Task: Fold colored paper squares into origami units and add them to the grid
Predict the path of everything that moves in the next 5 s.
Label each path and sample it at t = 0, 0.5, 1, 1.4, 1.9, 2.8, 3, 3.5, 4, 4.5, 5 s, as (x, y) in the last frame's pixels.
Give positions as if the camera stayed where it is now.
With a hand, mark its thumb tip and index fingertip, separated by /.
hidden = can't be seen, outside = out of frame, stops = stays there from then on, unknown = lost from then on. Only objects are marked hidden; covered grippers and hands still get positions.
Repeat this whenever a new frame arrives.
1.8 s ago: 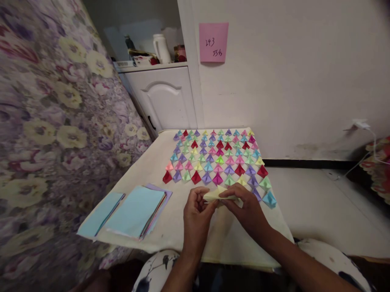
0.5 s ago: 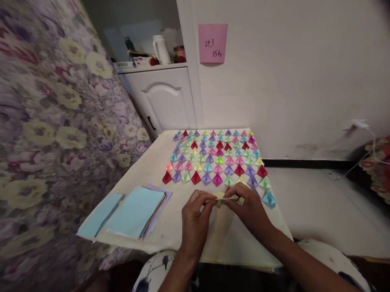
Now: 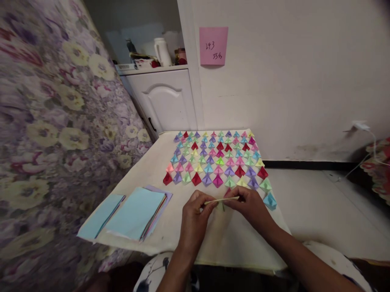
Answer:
pale yellow folded paper: (221, 201) (225, 204) (228, 207) (225, 213) (225, 213) (218, 200) (218, 200) (218, 201) stops
left hand: (216, 201)/(218, 204) (219, 203)/(224, 198) (221, 202)/(224, 208) (223, 205)/(222, 216) (224, 206)/(223, 213) (226, 204)/(221, 203) (226, 202)/(221, 204) (227, 205)/(222, 207) (226, 204)/(221, 207) stops
right hand: (225, 200)/(228, 203) (230, 196)/(233, 198) (227, 197)/(231, 200) (225, 197)/(233, 204) (225, 196)/(232, 203) (226, 197)/(227, 201) (227, 197)/(227, 190) (230, 198)/(225, 197) (229, 199)/(224, 202) (229, 199)/(227, 201) (231, 201)/(228, 201)

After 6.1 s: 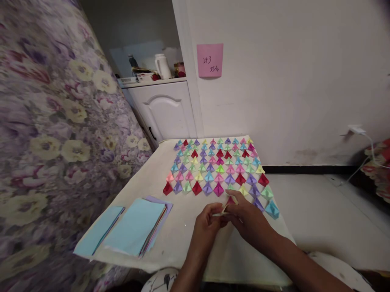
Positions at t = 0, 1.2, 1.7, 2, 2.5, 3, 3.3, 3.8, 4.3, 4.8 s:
pale yellow folded paper: (222, 212) (224, 208) (227, 210) (229, 214) (227, 211) (225, 209) (222, 209) (225, 213) (227, 219) (227, 220)
left hand: (224, 217)/(224, 207) (223, 211)/(223, 213) (229, 214)/(227, 218) (224, 210)/(227, 222) (234, 220)/(231, 226) (232, 217)/(232, 216) (230, 215)/(231, 219) (234, 218)/(233, 224) (223, 210)/(224, 221) (220, 209)/(223, 223)
right hand: (232, 215)/(228, 220) (230, 218)/(224, 207) (228, 209)/(229, 206) (228, 207)/(229, 203) (229, 205)/(229, 200) (227, 209)/(229, 206) (229, 209)/(227, 197) (228, 204)/(232, 210) (227, 207)/(230, 207) (227, 209)/(226, 200)

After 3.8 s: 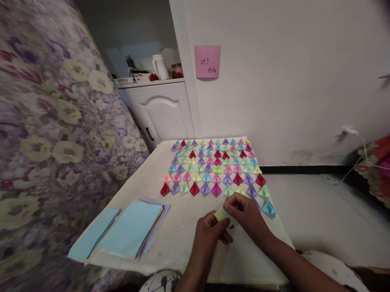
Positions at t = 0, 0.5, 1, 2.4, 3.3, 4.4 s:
left hand: (231, 219)/(230, 224) (220, 211)/(221, 222) (218, 210)/(220, 224) (223, 216)/(223, 223) (218, 221)/(219, 222) (214, 212)/(220, 218)
right hand: (225, 205)/(229, 211) (224, 208)/(227, 208) (224, 210)/(223, 201) (223, 213)/(225, 214) (225, 218)/(219, 222) (226, 216)/(226, 213)

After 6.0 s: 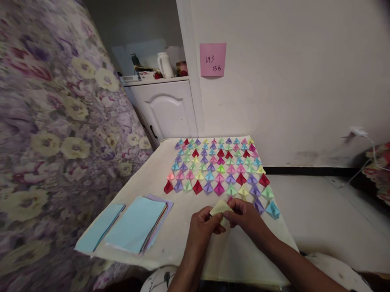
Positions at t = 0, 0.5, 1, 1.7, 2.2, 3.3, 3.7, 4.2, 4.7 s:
pale yellow folded paper: (221, 209) (222, 208) (223, 207) (219, 208) (227, 214) (227, 217) (225, 217) (222, 212) (224, 213)
left hand: (223, 213)/(223, 218) (220, 209)/(220, 219) (219, 208)/(219, 219) (222, 210)/(222, 214) (229, 217)/(226, 222) (229, 218)/(225, 210) (228, 218)/(222, 216) (224, 213)/(220, 215) (219, 210)/(220, 210)
right hand: (223, 212)/(229, 215) (226, 210)/(232, 213) (226, 210)/(231, 213) (225, 209)/(232, 215) (229, 205)/(232, 210) (226, 211)/(228, 213) stops

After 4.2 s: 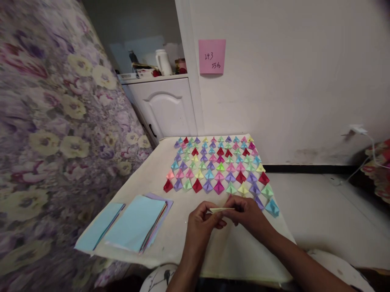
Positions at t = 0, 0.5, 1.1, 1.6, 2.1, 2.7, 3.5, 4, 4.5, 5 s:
left hand: (223, 212)/(220, 213) (218, 209)/(219, 209) (220, 210)/(223, 212) (218, 209)/(218, 218) (224, 212)/(223, 220) (226, 212)/(222, 214) (225, 212)/(223, 217) (227, 215)/(225, 216) (223, 213)/(226, 202) (224, 210)/(221, 215)
right hand: (222, 212)/(226, 214) (225, 212)/(228, 214) (224, 211)/(228, 213) (225, 212)/(230, 214) (225, 211)/(229, 214) (229, 210)/(227, 205) (230, 210)/(227, 212) (228, 215)/(226, 215) (227, 210)/(229, 216) (228, 213)/(230, 217)

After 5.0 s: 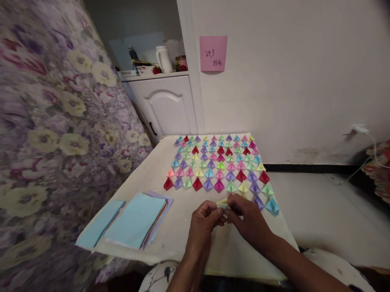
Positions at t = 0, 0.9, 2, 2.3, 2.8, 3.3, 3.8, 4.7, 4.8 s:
left hand: (224, 208)/(220, 213) (228, 211)/(227, 218) (229, 212)/(228, 220) (228, 212)/(227, 218) (227, 212)/(227, 216) (226, 209)/(229, 215) (220, 208)/(223, 210) (220, 205)/(223, 207) (224, 206)/(226, 211)
right hand: (228, 212)/(230, 215) (228, 207)/(229, 209) (230, 201)/(231, 203) (227, 209)/(229, 205) (226, 209)/(228, 213) (228, 209)/(223, 212) (226, 215)/(216, 213) (225, 205)/(224, 203) (225, 204)/(226, 208)

